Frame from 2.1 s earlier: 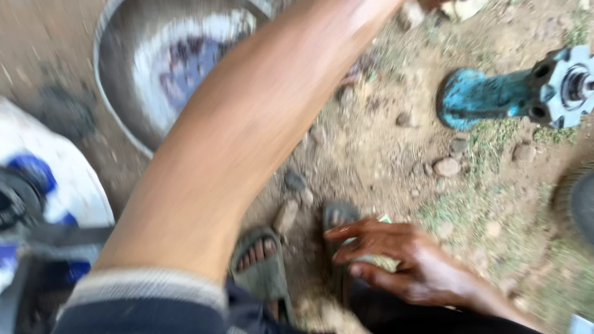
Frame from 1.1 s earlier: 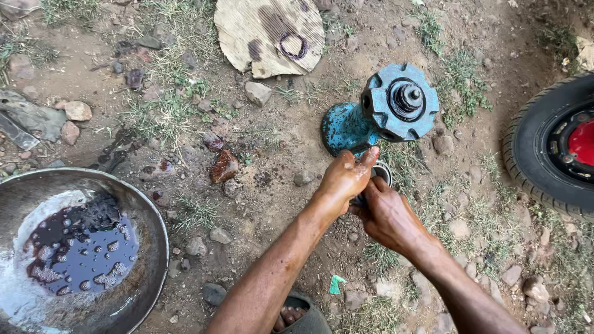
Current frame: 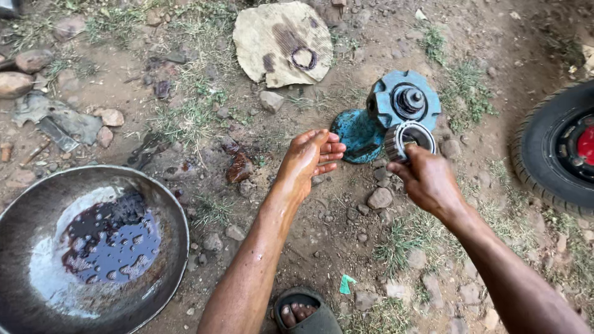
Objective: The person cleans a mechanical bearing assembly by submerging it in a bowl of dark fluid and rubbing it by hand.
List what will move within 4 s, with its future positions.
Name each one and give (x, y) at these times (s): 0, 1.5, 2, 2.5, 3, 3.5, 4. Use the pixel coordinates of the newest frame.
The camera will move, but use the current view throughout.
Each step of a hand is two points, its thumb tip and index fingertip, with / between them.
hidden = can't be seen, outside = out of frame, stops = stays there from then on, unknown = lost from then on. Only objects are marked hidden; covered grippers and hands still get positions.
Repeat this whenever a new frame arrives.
steel tapered roller bearing: (410, 144) (382, 184) (392, 182) (438, 131) (409, 143) (371, 185) (372, 190)
left hand: (330, 130)/(340, 139) (359, 146)/(364, 151) (357, 142)/(367, 143) (333, 124)/(355, 124) (325, 125)/(347, 130) (358, 172)/(350, 157) (367, 175)/(351, 188)
right hand: (391, 168)/(412, 168) (382, 194)/(368, 195) (403, 172)/(389, 188) (416, 158)/(418, 156) (402, 167)/(408, 163) (382, 183)/(386, 169) (369, 215)/(373, 205)

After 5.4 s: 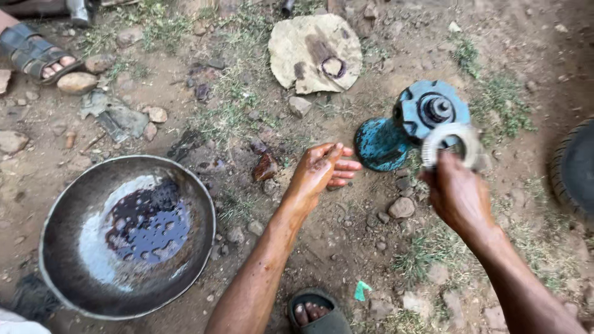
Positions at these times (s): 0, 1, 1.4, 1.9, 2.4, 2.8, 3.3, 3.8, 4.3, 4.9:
steel tapered roller bearing: (451, 148) (341, 195) (323, 213) (285, 212) (203, 208) (165, 212) (162, 223) (171, 221) (166, 219) (180, 224)
left hand: (338, 144)/(349, 152) (344, 178)/(350, 197) (299, 168)/(335, 203) (273, 169)/(294, 206) (181, 159)/(211, 171) (136, 169)/(185, 196) (133, 176)/(186, 204) (137, 176)/(183, 196) (137, 170)/(188, 208) (150, 175)/(184, 190)
right hand: (422, 170)/(444, 165) (376, 207)/(368, 186) (319, 238)/(322, 211) (280, 233)/(295, 186) (189, 236)/(202, 180) (181, 221)/(193, 182) (192, 208)/(186, 226) (169, 268)/(170, 203) (213, 209)/(193, 238) (193, 250)/(180, 216)

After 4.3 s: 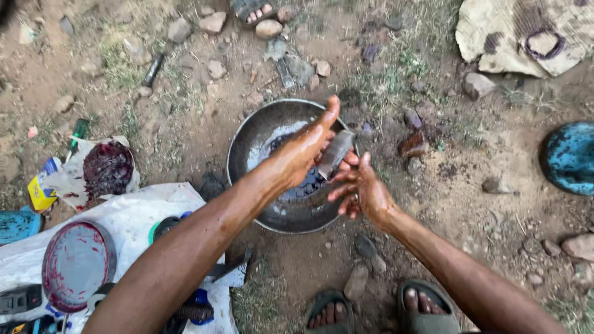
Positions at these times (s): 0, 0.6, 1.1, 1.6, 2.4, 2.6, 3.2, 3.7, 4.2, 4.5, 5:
steel tapered roller bearing: (335, 155) (339, 162) (327, 159) (334, 164) (359, 175) (347, 165) (305, 195) (301, 196) (303, 184) (301, 164) (285, 149)
left hand: (330, 103)/(351, 151) (333, 111)/(346, 132) (319, 108)/(331, 141) (342, 116)/(343, 155) (364, 154)/(356, 155) (302, 137)/(316, 168) (259, 179)/(309, 190) (260, 173)/(307, 184) (275, 154)/(307, 181) (288, 124)/(312, 160) (262, 109)/(294, 130)
right hand: (367, 158)/(336, 179) (340, 189)/(348, 156) (361, 166)/(331, 192) (361, 145)/(336, 160) (373, 172)/(356, 148) (375, 173)/(368, 143) (307, 231)/(307, 164) (298, 200)/(307, 179) (301, 179)/(308, 159) (309, 138)/(315, 151) (276, 176)/(285, 125)

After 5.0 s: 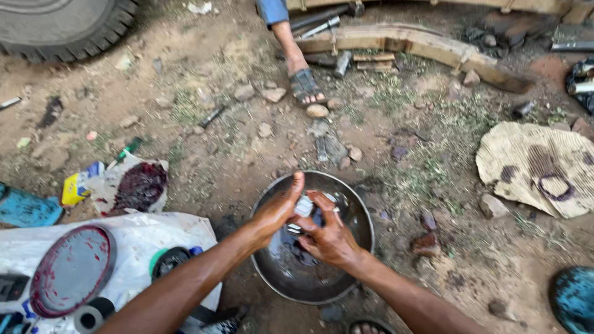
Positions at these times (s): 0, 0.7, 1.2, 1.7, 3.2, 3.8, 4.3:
steel tapered roller bearing: (301, 214) (305, 218) (313, 215) (316, 215) (324, 218) (324, 218) (321, 214)
left hand: (294, 178)/(313, 201) (295, 184)/(314, 212) (305, 182)/(320, 213) (308, 184)/(327, 214) (312, 182)/(332, 211) (313, 183)/(332, 212) (316, 186)/(332, 215)
right hand: (286, 236)/(306, 194) (302, 241)/(318, 199) (310, 240)/(323, 195) (322, 230)/(336, 189) (324, 216)/(326, 216) (339, 209)/(333, 205) (332, 227)/(325, 240)

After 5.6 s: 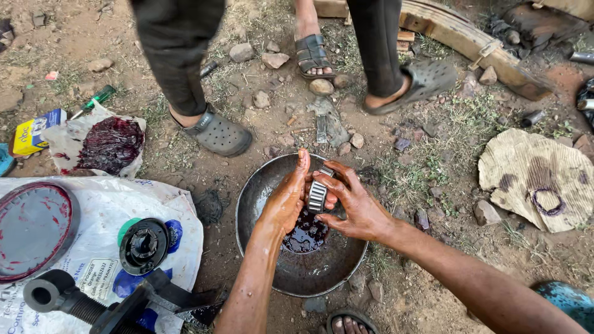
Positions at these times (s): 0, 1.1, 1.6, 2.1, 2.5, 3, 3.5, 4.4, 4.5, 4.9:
steel tapered roller bearing: (319, 190) (315, 193) (318, 203) (318, 203) (315, 201) (313, 198) (320, 203) stops
left hand: (300, 156)/(329, 181) (291, 159)/(325, 184) (299, 167)/(328, 193) (299, 168)/(328, 196) (299, 168)/(326, 196) (297, 168)/(325, 192) (295, 168)/(337, 196) (299, 170)/(335, 199) (296, 169)/(332, 199) (303, 172)/(333, 198)
right hand: (320, 220)/(317, 172) (315, 206)/(329, 164) (315, 184)/(319, 196) (326, 182)/(330, 199) (314, 208)/(333, 174) (316, 207)/(328, 180) (320, 230)/(323, 177) (314, 221)/(327, 177) (312, 221)/(321, 200) (318, 229)/(329, 180)

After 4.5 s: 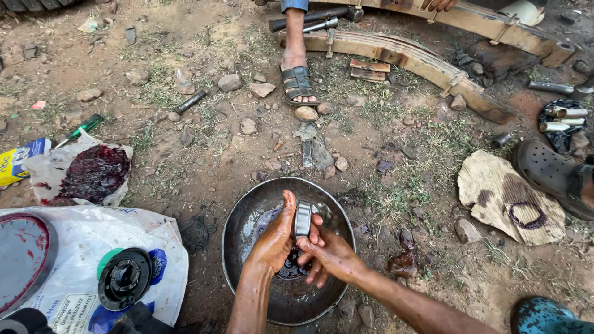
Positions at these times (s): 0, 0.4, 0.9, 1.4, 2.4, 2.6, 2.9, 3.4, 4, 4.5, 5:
steel tapered roller bearing: (303, 221) (304, 221) (304, 218) (306, 224) (305, 214) (303, 224) (303, 225) (301, 234) (300, 220) (297, 227) (300, 226)
left hand: (282, 192)/(317, 222) (288, 195)/(318, 221) (289, 195)/(319, 220) (295, 198)/(319, 216) (292, 193)/(319, 216) (292, 195)/(318, 221) (295, 197)/(317, 224) (294, 196)/(315, 225) (288, 192)/(312, 228) (285, 192)/(311, 207) (287, 191)/(314, 226)
right hand: (297, 244)/(306, 222) (303, 252)/(314, 203) (301, 238)/(306, 225) (298, 232)/(308, 198) (301, 237)/(313, 197) (298, 246)/(307, 198) (296, 252)/(307, 199) (299, 254)/(309, 208) (290, 244)/(302, 226) (294, 246)/(307, 206) (290, 254)/(306, 200)

